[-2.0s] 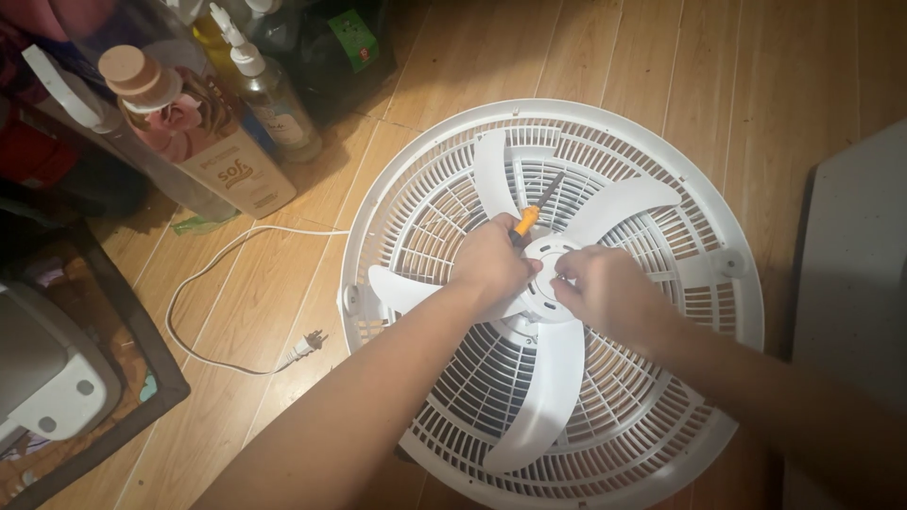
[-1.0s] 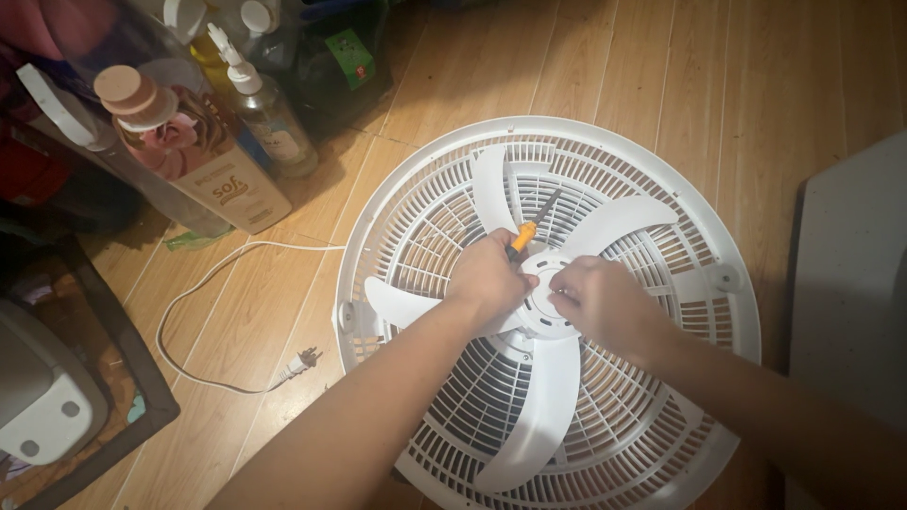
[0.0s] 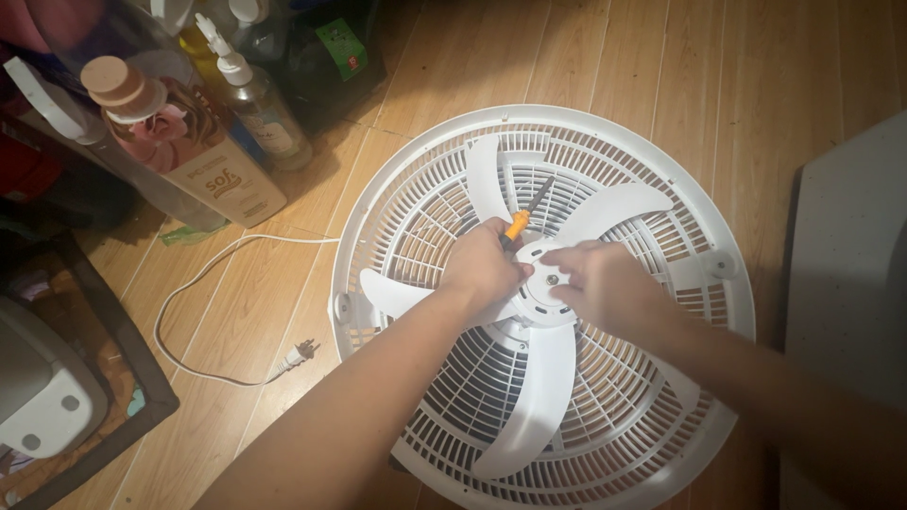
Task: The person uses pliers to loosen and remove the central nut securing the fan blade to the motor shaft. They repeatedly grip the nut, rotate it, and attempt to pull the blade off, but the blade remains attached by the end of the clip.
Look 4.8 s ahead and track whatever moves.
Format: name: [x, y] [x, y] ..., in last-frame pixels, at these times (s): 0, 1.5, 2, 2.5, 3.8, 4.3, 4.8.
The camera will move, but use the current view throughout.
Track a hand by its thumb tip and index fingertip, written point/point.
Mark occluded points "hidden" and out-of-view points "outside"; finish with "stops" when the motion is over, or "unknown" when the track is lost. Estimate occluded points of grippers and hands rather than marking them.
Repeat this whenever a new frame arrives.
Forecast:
orange and black pliers: [517, 224] [517, 225] [517, 225] [517, 226] [531, 210] stops
right hand: [555, 295]/[545, 262] [551, 292]/[545, 278] [548, 309]/[553, 267] [544, 312]/[553, 273] [557, 287]/[553, 272] [545, 276]/[582, 299] [555, 285]/[551, 273]

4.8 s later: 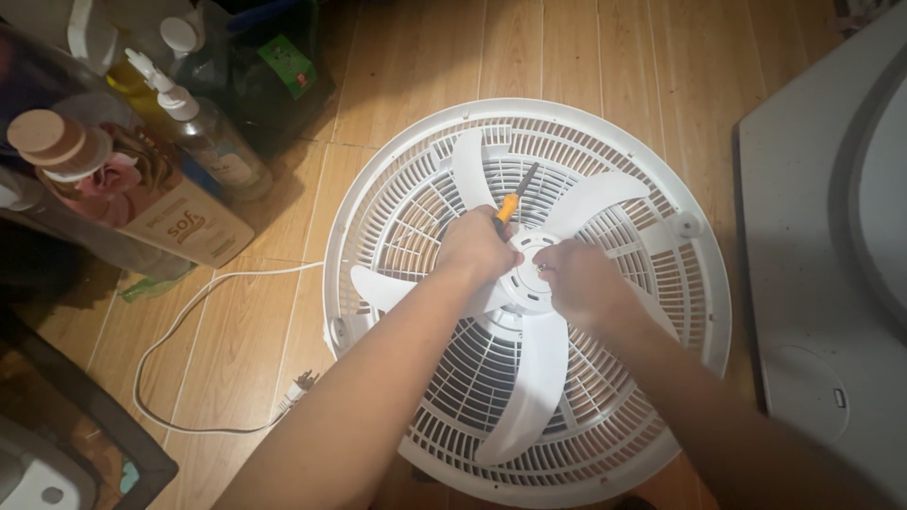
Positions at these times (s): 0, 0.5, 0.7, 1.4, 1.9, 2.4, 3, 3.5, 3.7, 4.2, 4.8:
right hand: [543, 275]/[537, 264] [541, 275]/[539, 265] [538, 279]/[551, 278] [541, 279]/[540, 266] [548, 280]/[540, 265] [551, 271]/[541, 264] [555, 273]/[538, 268] [538, 275]/[540, 269] [526, 288]/[561, 282] [543, 271]/[540, 260] [546, 273]/[542, 265]

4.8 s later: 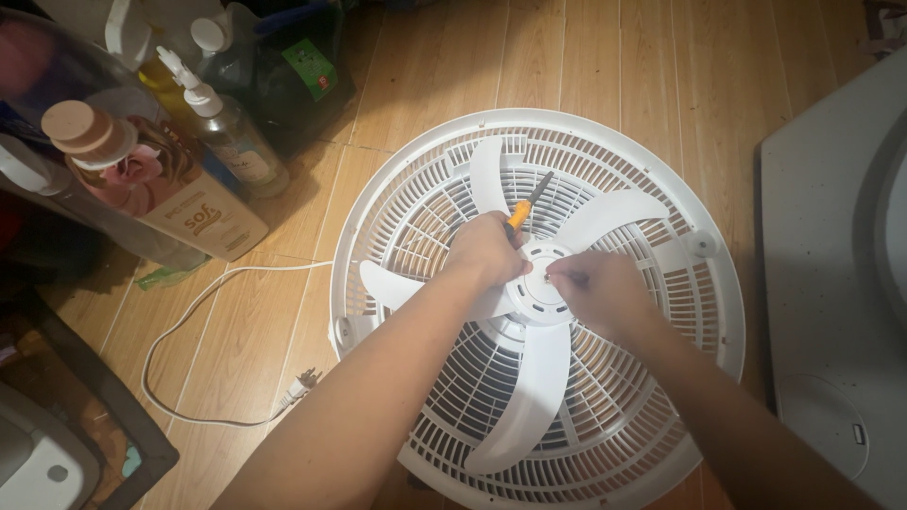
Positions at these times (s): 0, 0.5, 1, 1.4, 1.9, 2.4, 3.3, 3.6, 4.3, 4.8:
right hand: [555, 281]/[551, 273] [555, 283]/[548, 275] [554, 287]/[549, 276] [541, 303]/[583, 309] [552, 282]/[546, 275] [550, 287]/[550, 285] [543, 279]/[551, 275] [540, 297]/[561, 278] [547, 285]/[545, 273] [535, 295]/[561, 262]

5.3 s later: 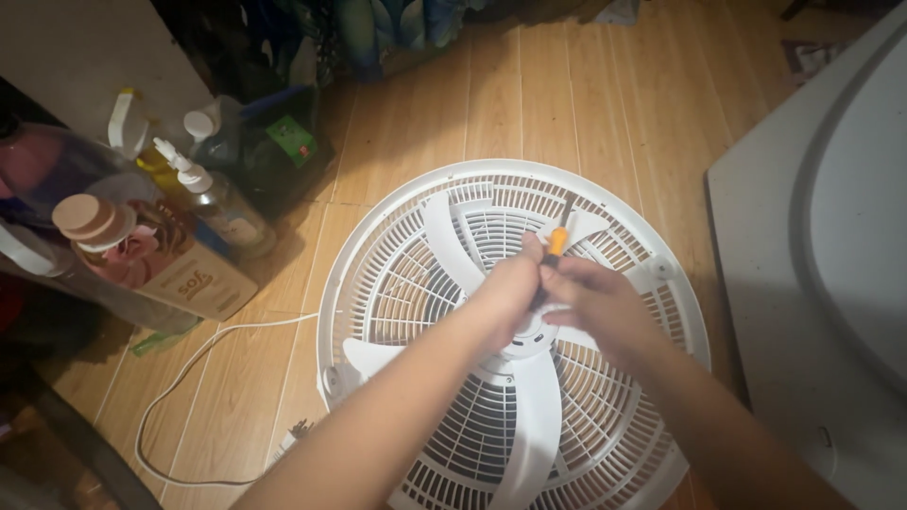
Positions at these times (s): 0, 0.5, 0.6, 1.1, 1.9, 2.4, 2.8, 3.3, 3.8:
orange and black pliers: [556, 245] [583, 313] [576, 323] [569, 331] [570, 328] [567, 329] [567, 338] [560, 339] [548, 353]
left hand: [532, 241]/[562, 275] [523, 324]/[522, 305] [528, 316]/[527, 302] [529, 316]/[539, 299] [530, 307]/[533, 307] [524, 311]/[521, 312] [514, 300]/[499, 311] [512, 295]/[529, 289] [512, 336]/[529, 296]
right hand: [550, 275]/[542, 273] [582, 348]/[575, 335] [574, 374]/[589, 359] [574, 380]/[597, 365] [585, 384]/[599, 361] [584, 382]/[601, 362] [574, 383]/[585, 343] [568, 383]/[559, 318] [540, 393]/[558, 322]

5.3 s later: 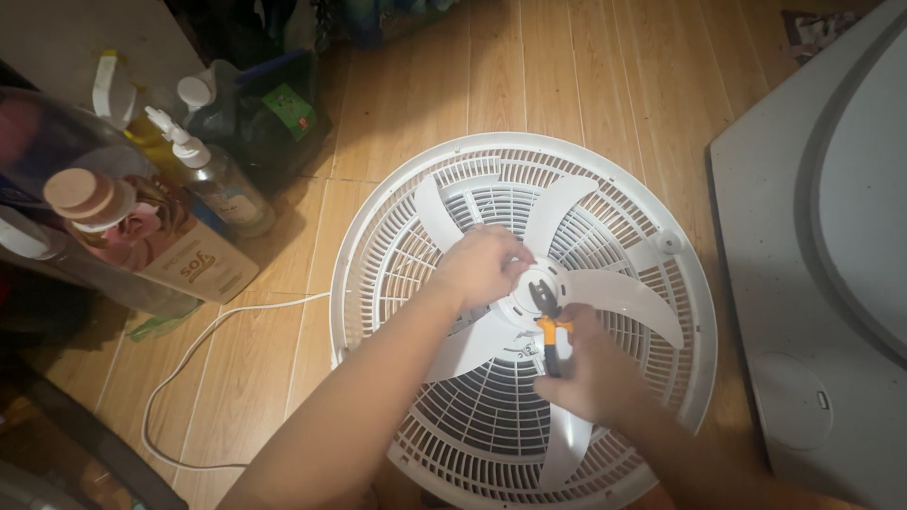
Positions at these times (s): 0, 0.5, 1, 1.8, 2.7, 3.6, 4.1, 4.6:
orange and black pliers: [554, 326] [544, 327] [576, 332] [605, 280] [573, 276] stops
left hand: [520, 269]/[527, 264] [537, 289]/[529, 285] [539, 295]/[531, 289] [539, 296]/[532, 284] [531, 296]/[539, 286] [529, 292]/[537, 272] [533, 297]/[537, 285] [532, 296]/[536, 289]
right hand: [541, 383]/[563, 317] [523, 377]/[556, 313] [570, 373]/[591, 324] [575, 287]/[572, 284] [549, 286]/[552, 278] [557, 286]/[559, 280] [553, 290]/[554, 277] [547, 287]/[555, 276]

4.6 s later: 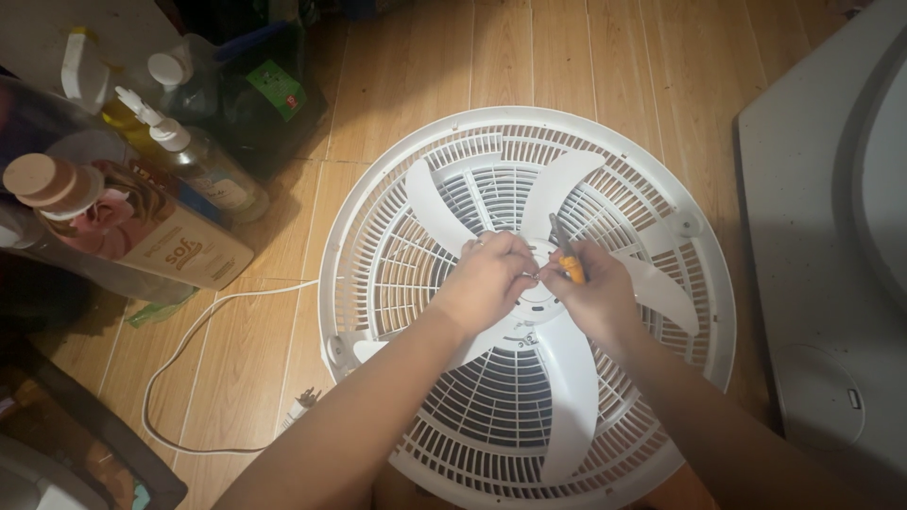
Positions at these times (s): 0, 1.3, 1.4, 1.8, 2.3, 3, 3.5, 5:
orange and black pliers: [571, 265] [570, 267] [570, 267] [568, 265] [575, 266] [575, 266] [570, 265] [556, 280]
left hand: [529, 285]/[533, 278] [528, 283]/[537, 273] [527, 280]/[537, 273] [526, 279]/[536, 269] [523, 277]/[529, 270] [517, 266]/[530, 263] [525, 281]/[529, 274] [514, 276]/[517, 259]

